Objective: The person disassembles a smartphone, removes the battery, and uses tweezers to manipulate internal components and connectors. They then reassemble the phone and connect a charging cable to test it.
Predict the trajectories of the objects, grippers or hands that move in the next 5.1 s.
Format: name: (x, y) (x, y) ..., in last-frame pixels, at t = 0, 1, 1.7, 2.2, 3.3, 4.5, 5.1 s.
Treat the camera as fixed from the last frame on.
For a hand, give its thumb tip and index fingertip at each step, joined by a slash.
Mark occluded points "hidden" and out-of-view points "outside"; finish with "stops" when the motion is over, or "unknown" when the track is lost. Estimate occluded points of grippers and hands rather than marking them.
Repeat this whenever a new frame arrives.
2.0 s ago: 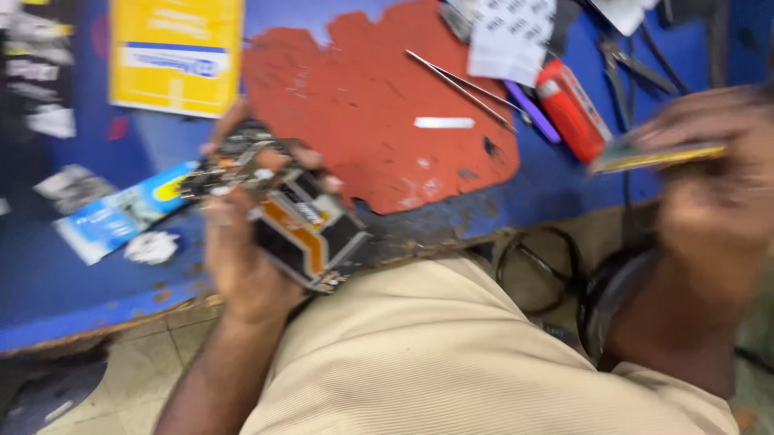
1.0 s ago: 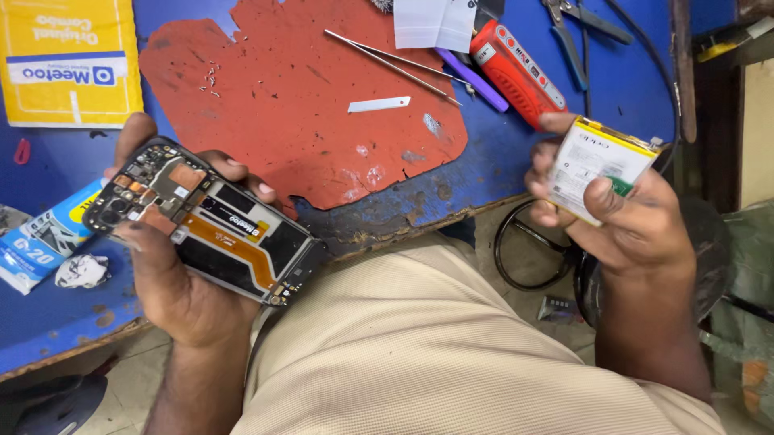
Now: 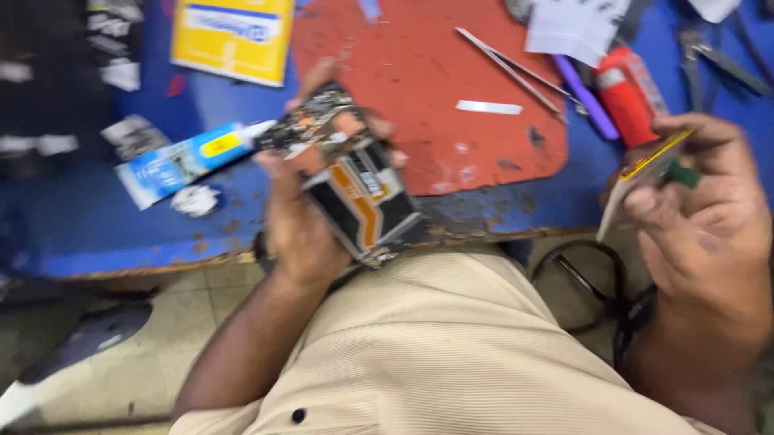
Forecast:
opened black smartphone: (342, 175) (328, 167) (351, 167) (353, 179) (367, 180) (354, 169) (377, 177)
white phone battery with yellow edge: (641, 179) (348, 187) (376, 188) (376, 203) (390, 205) (380, 194) (397, 197)
left hand: (253, 161)/(330, 81) (246, 202)/(280, 76) (331, 181)/(335, 106) (364, 184)/(365, 125) (383, 190)/(385, 138) (363, 175)/(366, 130) (374, 235)/(336, 88)
right hand: (622, 201)/(661, 128) (349, 240)/(359, 173) (420, 197)/(436, 127) (429, 175)/(422, 144) (421, 169)/(409, 120) (436, 156)/(413, 128) (429, 177)/(435, 108)

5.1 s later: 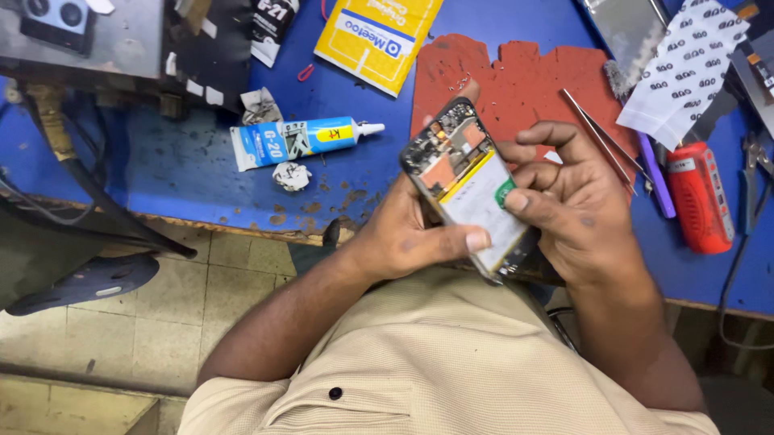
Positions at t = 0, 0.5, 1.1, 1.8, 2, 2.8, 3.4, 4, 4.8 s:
opened black smartphone: (472, 190) (475, 195) (468, 186) (449, 200) (451, 203) (453, 198) (448, 200) (441, 198) (445, 206)
metal tweezers: (601, 139) (601, 139) (601, 139) (594, 131) (589, 137) (602, 221) (549, 272) (654, 248) (601, 233)
left hand: (479, 235)/(459, 108) (464, 199)/(432, 151) (464, 190)/(425, 142) (460, 219)/(406, 97) (459, 224)/(411, 101) (468, 229)/(423, 104) (460, 225)/(420, 103) (455, 229)/(410, 107) (461, 236)/(421, 116)
right hand: (514, 199)/(524, 142) (509, 187)/(513, 162) (494, 230)/(502, 194) (600, 162)/(610, 148) (607, 155)/(619, 149) (523, 218)/(553, 205) (522, 214)/(521, 208) (602, 228)/(628, 213) (508, 224)/(543, 208)

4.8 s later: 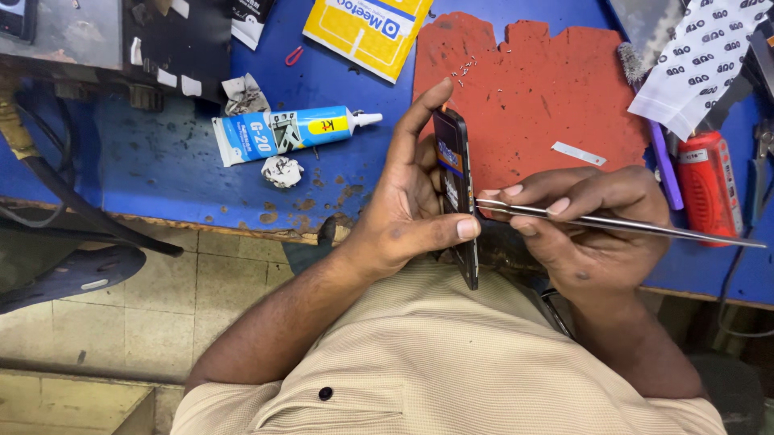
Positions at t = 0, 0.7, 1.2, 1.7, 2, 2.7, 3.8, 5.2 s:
metal tweezers: (619, 225) (621, 228) (621, 226) (667, 174) (673, 181) (624, 224) (621, 237) (634, 244)
right hand: (526, 214)/(565, 198) (523, 218)/(560, 205) (526, 219)/(562, 203) (589, 186)/(620, 175) (600, 181)/(630, 171) (523, 221)/(558, 205) (517, 220)/(547, 215) (516, 225)/(546, 221)

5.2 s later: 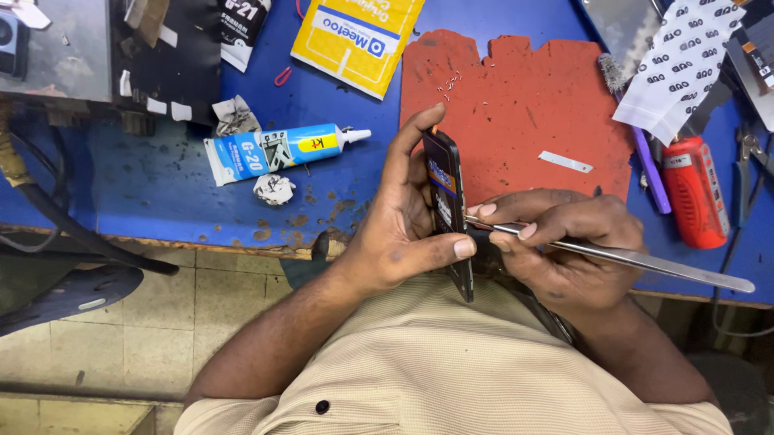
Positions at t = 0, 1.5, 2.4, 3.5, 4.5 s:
opened black smartphone: (449, 211) (447, 213) (452, 212) (469, 133) (491, 124)
metal tweezers: (610, 254) (606, 254) (611, 253) (582, 195) (613, 179)
left hand: (473, 246)/(429, 112) (472, 246)/(426, 111) (473, 246)/(428, 116) (465, 152)/(385, 62) (482, 214)/(478, 160)
right hand: (502, 237)/(530, 232) (499, 238)/(528, 232) (503, 235)/(533, 235) (490, 197)/(500, 178) (514, 192)/(515, 175)

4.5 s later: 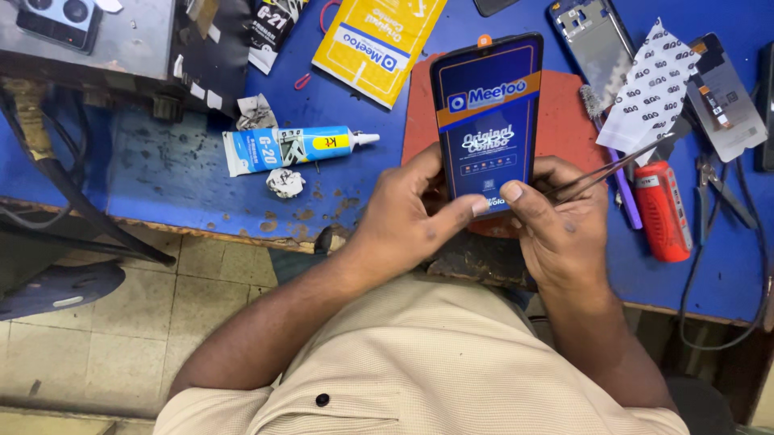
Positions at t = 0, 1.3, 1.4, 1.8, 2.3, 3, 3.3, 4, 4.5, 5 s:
opened black smartphone: (489, 127) (475, 182) (477, 181) (493, 198) stops
white phone battery with yellow edge: hidden (490, 183) (491, 184) (506, 199) stops
metal tweezers: (599, 175) (515, 266) (517, 264) (566, 241) (609, 222) (583, 211) (585, 211) (590, 201) (583, 204) (583, 205)
left hand: (482, 201)/(480, 153) (261, 187)/(253, 171) (228, 185)/(217, 171) (62, 198)/(57, 204) outside outside outside outside outside outside
right hand: (510, 185)/(511, 170) (517, 231)/(503, 201) (517, 229)/(505, 202) (608, 239)/(600, 215) (600, 227)/(592, 217) (579, 210)/(589, 202) (576, 185)/(563, 191) (577, 180)/(558, 205) (581, 195)/(580, 182) (583, 203)/(587, 188)

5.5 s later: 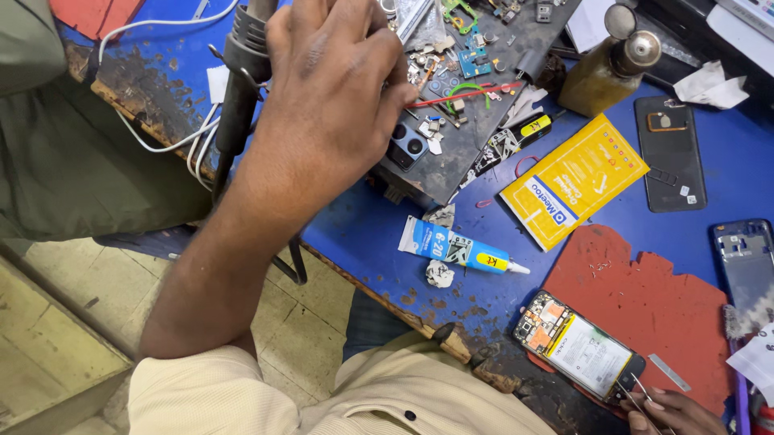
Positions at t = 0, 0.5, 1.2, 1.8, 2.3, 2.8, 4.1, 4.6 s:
metal tweezers: (643, 401) (646, 399) (648, 410) (640, 405) (641, 403) (641, 405) (632, 413) (628, 417)
white pen-shaped tool: (414, 22) (414, 22) (414, 22) (414, 22) (414, 22) (414, 22) (414, 22) outside
left hand: (407, 94)/(394, 76) (384, 81)/(384, 73) (403, 95)/(405, 69) (414, 26)/(396, 44) outside/(375, 16) (380, 49)/(380, 17) outside (409, 32)/(417, 9)
right hand: (639, 400)/(649, 394) (646, 400)/(655, 397) (642, 409)/(651, 406) (633, 401)/(640, 398) (635, 397)/(642, 394) (635, 399)/(639, 395) (622, 406)/(631, 405) (621, 411)/(636, 408)

